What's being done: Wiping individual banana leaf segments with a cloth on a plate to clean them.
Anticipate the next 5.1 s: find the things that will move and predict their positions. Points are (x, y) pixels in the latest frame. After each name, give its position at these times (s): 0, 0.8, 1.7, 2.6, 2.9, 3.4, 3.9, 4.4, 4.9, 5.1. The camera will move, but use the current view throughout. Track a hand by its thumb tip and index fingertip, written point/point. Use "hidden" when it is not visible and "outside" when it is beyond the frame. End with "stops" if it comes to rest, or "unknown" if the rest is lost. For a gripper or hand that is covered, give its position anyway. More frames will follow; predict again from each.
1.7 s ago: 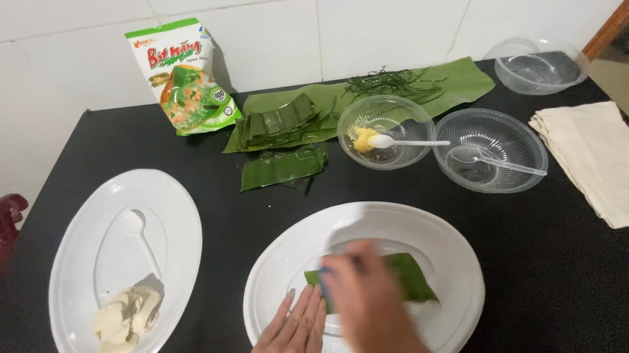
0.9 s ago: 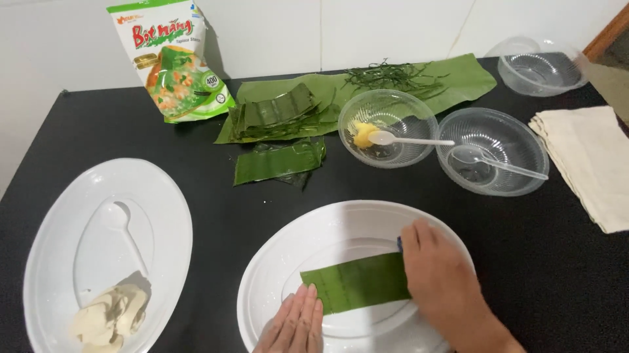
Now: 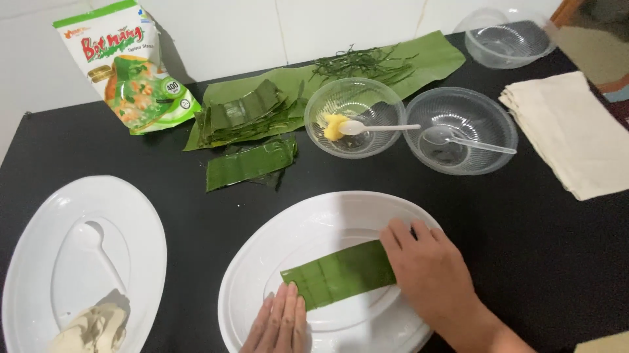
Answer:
blue cloth: hidden (484, 290) (486, 291) hidden hidden hidden (487, 275) (493, 289) stops
wide banana leaf segment: (344, 273) (350, 277) (342, 285) (329, 282) (334, 281) (330, 284) (342, 286) (345, 285) (342, 261) (273, 135)
left hand: (304, 315)/(300, 296) (307, 301)/(291, 292) (317, 344)/(297, 304) (299, 329)/(295, 313) (296, 327)/(292, 318) (309, 341)/(294, 315) (308, 312)/(293, 310) (318, 304)/(305, 293) (275, 251)/(286, 248) (214, 128)/(215, 136)
right hand: (397, 246)/(395, 245) (499, 264)/(504, 260) (503, 264)/(506, 263) (374, 260)/(367, 246) (373, 265)/(371, 253) (368, 254)/(360, 249) (495, 251)/(494, 247) (507, 260)/(502, 255) stops

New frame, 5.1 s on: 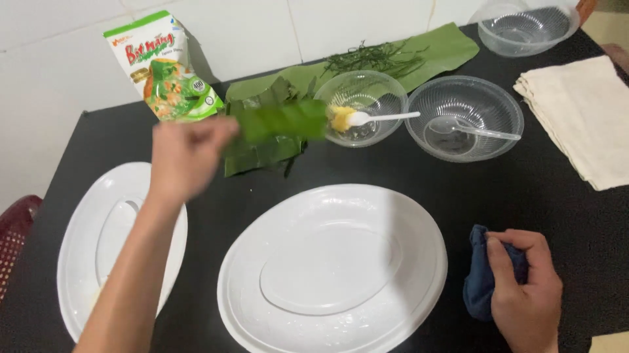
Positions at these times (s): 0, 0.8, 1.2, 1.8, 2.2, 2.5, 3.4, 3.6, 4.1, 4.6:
blue cloth: (484, 272) (480, 259) (480, 259) (479, 261) (478, 267) (479, 271) (484, 275) (482, 277) (484, 276) (480, 271)
wide banana leaf segment: (276, 123) (264, 99) stops
wide banana leaf segment: (262, 155) (262, 155) (262, 155) (262, 155) (262, 152) (261, 155) (261, 150) (255, 138) (273, 148) (276, 144)
left hand: (226, 116)/(228, 124) (237, 117)/(248, 110) (220, 118)/(237, 109) (230, 116)/(222, 105) (243, 170)/(231, 147) (239, 166)/(231, 154) (220, 140)/(216, 143) (212, 133)/(207, 135) (235, 150)/(228, 155) (243, 165)/(242, 163)
right hand: (496, 244)/(496, 240) (486, 237)/(482, 237) (485, 237)/(482, 236) (484, 237)/(479, 237) (484, 240)/(476, 237) (486, 242)/(479, 240) (491, 246)/(484, 242) (491, 246)/(484, 241) (492, 247)/(484, 243) (486, 243)/(479, 239)

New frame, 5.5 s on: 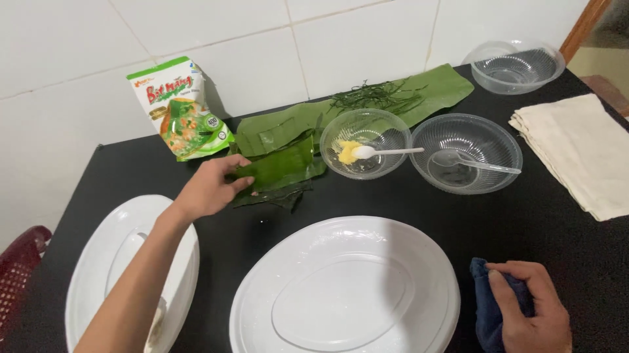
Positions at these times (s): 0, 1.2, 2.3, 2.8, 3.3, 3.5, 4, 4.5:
blue cloth: (492, 303) (488, 304) (274, 311) (358, 277) (421, 258) (297, 316) (379, 272) (355, 295)
wide banana leaf segment: (277, 169) (343, 304) (340, 303) (340, 311) (351, 302) stops
left hand: (250, 178)/(252, 175) (311, 303)/(305, 276) (279, 351)/(288, 342) (299, 335)/(298, 319) (307, 330)/(304, 315) (301, 327)/(299, 314) (297, 326)/(299, 314) (293, 329)/(298, 313)
right hand: (496, 272)/(489, 270) (465, 286)/(476, 268) (282, 330)/(271, 311) (374, 285)/(376, 284) (406, 266)/(402, 257) (338, 319)/(325, 308) (380, 294)/(373, 289) (375, 309)/(372, 305)

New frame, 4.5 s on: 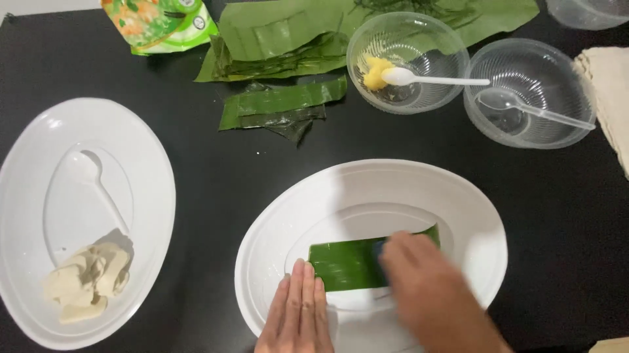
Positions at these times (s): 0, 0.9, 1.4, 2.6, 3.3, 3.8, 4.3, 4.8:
blue cloth: (380, 255) (312, 274) (512, 276) (569, 292) (584, 295) (324, 256) (298, 273) (443, 246)
wide banana leaf segment: (371, 262) (382, 255) (375, 265) (394, 242) (370, 270) (369, 255) (364, 258) (362, 265)
left hand: (312, 296)/(317, 277) (325, 302)/(313, 292) (348, 304)/(310, 282) (349, 288)/(363, 278) (321, 339)/(321, 304) (304, 301)/(306, 293) (300, 308)/(306, 291) (311, 314)/(313, 296)
right hand: (404, 272)/(401, 269) (326, 278)/(330, 295) (543, 239)/(553, 238) (584, 259)/(585, 256) (593, 255)/(602, 260) (354, 272)/(343, 242) (319, 291)/(308, 283) (443, 253)/(443, 250)

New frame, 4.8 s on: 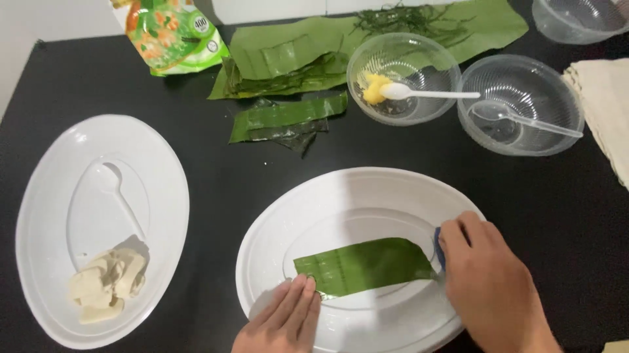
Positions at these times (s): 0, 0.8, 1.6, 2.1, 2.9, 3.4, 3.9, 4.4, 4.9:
blue cloth: (439, 247) (453, 245) (560, 260) (580, 284) (572, 285) (568, 283) (560, 286) (562, 287) (568, 287)
wide banana leaf segment: (363, 266) (367, 270) (395, 268) (403, 263) (421, 274) (414, 272) (408, 279) (399, 276) (368, 261)
left hand: (315, 312)/(316, 295) (323, 315)/(320, 299) (389, 286)/(351, 295) (450, 269)/(430, 239) (477, 265)/(483, 265) (459, 260)/(450, 258) (440, 251)/(432, 239) (448, 241)/(453, 212) (356, 326)/(349, 291)
right hand: (440, 254)/(439, 251) (445, 249)/(441, 253) (585, 232)/(587, 232) (594, 251)/(592, 249) (584, 251)/(583, 249) (579, 253)/(573, 249) (570, 254)/(567, 250) (572, 255)/(566, 251) (544, 259)/(549, 256)

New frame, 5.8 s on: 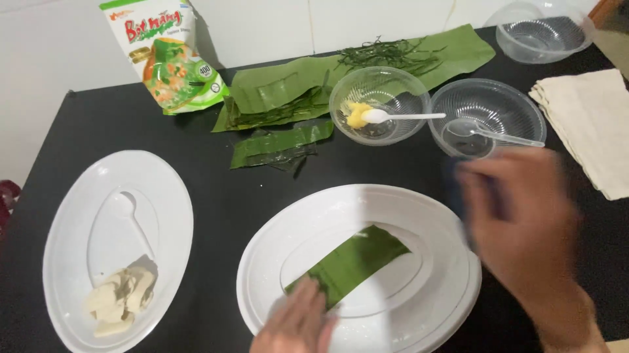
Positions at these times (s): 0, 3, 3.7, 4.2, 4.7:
blue cloth: (467, 194) hidden hidden (524, 283) (445, 289)
wide banana leaf segment: (349, 265) (272, 95) stops
narrow banana leaf segment: (282, 140) hidden (244, 35) (370, 273) (362, 260)
left hand: (335, 313)/(316, 288) (294, 131)/(299, 136) (227, 32)/(233, 26) (382, 277)/(364, 255) (334, 348)/(320, 309)

